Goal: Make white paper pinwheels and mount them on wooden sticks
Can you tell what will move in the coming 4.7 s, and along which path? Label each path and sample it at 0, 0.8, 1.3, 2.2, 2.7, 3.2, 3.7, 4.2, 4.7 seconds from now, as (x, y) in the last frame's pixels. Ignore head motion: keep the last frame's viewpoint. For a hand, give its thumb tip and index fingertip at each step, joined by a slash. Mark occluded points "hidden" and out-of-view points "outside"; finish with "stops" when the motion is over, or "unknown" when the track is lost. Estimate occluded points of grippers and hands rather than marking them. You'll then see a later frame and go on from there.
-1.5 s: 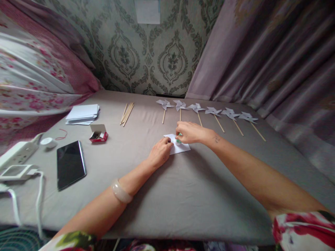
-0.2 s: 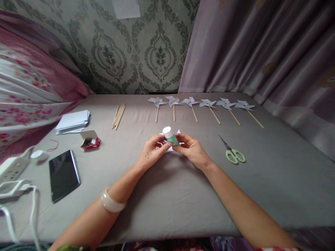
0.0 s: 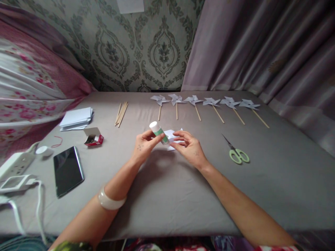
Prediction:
green and white glue stick: (159, 132) (117, 125) stops
left hand: (163, 135)/(162, 135) (124, 127)/(121, 126) unknown
right hand: (172, 143)/(173, 135) (183, 146)/(181, 143) (186, 144)/(184, 141) (189, 140)/(187, 135) (181, 150)/(178, 144) (180, 150)/(179, 151) (181, 147)/(180, 151) (181, 146)/(181, 149) (182, 147)/(181, 149)

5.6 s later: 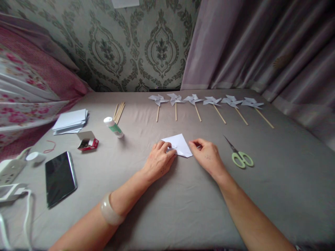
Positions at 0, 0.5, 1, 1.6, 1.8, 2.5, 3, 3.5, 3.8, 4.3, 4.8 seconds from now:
left hand: (175, 155)/(177, 153) (179, 159)/(177, 154) (180, 160)/(177, 154) (177, 154)/(177, 153) (176, 152)/(176, 154) (173, 147)/(177, 151) (173, 147)/(177, 151) (174, 148)/(177, 151) (176, 154)/(177, 153) (180, 161)/(178, 152) (180, 161)/(177, 152)
right hand: (190, 143)/(189, 145) (195, 151)/(194, 153) (191, 152)/(192, 153) (189, 151)/(190, 152) (189, 151)/(190, 152) (190, 150)/(190, 152) (190, 149)/(190, 151) (190, 148)/(189, 149) (190, 148)/(185, 146) (186, 147)/(183, 147) (180, 144)/(178, 146)

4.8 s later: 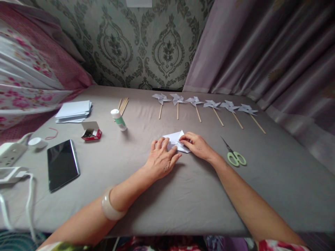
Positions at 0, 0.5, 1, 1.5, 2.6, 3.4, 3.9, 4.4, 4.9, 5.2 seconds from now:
left hand: (180, 156)/(178, 148) (180, 155)/(178, 148) (180, 155)/(177, 148) (180, 155)/(177, 148) (180, 155)/(177, 149) (170, 145)/(168, 145) (169, 147)/(168, 148) (170, 146)/(168, 147) (168, 142)/(169, 143) (173, 147)/(174, 146)
right hand: (181, 141)/(179, 142) (180, 141)/(177, 143) (179, 142)/(177, 142) (179, 142)/(177, 144) (178, 145)/(178, 142) (188, 131)/(187, 133) (182, 134)/(182, 132) (185, 134)/(184, 134) (193, 145)/(186, 142) (186, 145)/(184, 145)

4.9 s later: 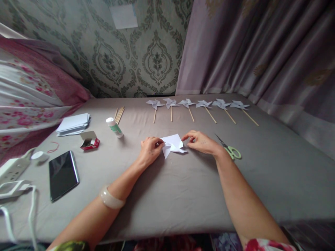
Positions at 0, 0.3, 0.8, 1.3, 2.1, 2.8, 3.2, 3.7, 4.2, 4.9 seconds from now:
white folded paper pinwheel: (173, 146) (173, 145) (172, 145) (171, 145) (172, 144) (172, 144) (171, 144) (167, 146) (167, 145) (171, 145)
left hand: (163, 144)/(164, 144) (168, 148)/(169, 147) (171, 153)/(173, 150) (171, 153)/(173, 151) (173, 151)/(174, 148) (174, 151)/(174, 147) (167, 143)/(167, 142) (159, 138)/(160, 138) (156, 136)/(158, 138) (164, 133)/(163, 134)
right hand: (187, 145)/(181, 142) (180, 145)/(178, 146) (175, 143)/(174, 144) (175, 144)/(173, 145) (174, 143)/(173, 145) (177, 147)/(171, 147) (177, 147)/(173, 150) (174, 148)/(174, 152) (178, 146)/(172, 148) (193, 138)/(186, 136)

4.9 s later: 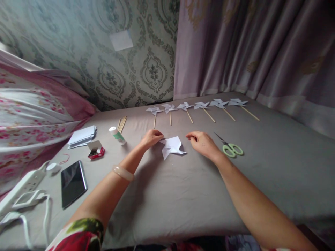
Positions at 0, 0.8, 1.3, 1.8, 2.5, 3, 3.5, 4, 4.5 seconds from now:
white folded paper pinwheel: (172, 147) (176, 144) (176, 148) (177, 149) stops
left hand: (164, 137)/(163, 138) (166, 143)/(167, 144) (174, 155)/(176, 153) (175, 155)/(178, 153) (175, 156)/(179, 153) (175, 156)/(180, 153) (179, 157)/(180, 154) stops
right hand: (192, 138)/(185, 137) (180, 148)/(180, 148) (180, 151)/(180, 152) (181, 152)/(182, 148) (184, 151)/(179, 150) (197, 140)/(196, 141) (193, 153)/(197, 155) (194, 154)/(197, 158) (194, 152)/(194, 153)

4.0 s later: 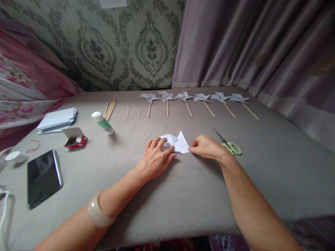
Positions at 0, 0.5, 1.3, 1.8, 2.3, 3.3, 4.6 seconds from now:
left hand: (175, 155)/(175, 149) (174, 156)/(175, 148) (175, 156)/(176, 148) (175, 156)/(175, 148) (175, 156)/(175, 148) (175, 156)/(175, 148) (155, 134)/(158, 137)
right hand: (191, 150)/(193, 154) (190, 148)/(190, 149) (188, 146)/(185, 145) (184, 142)/(181, 143) (179, 141)/(177, 138) (177, 142)/(174, 139) (175, 142)/(171, 133)

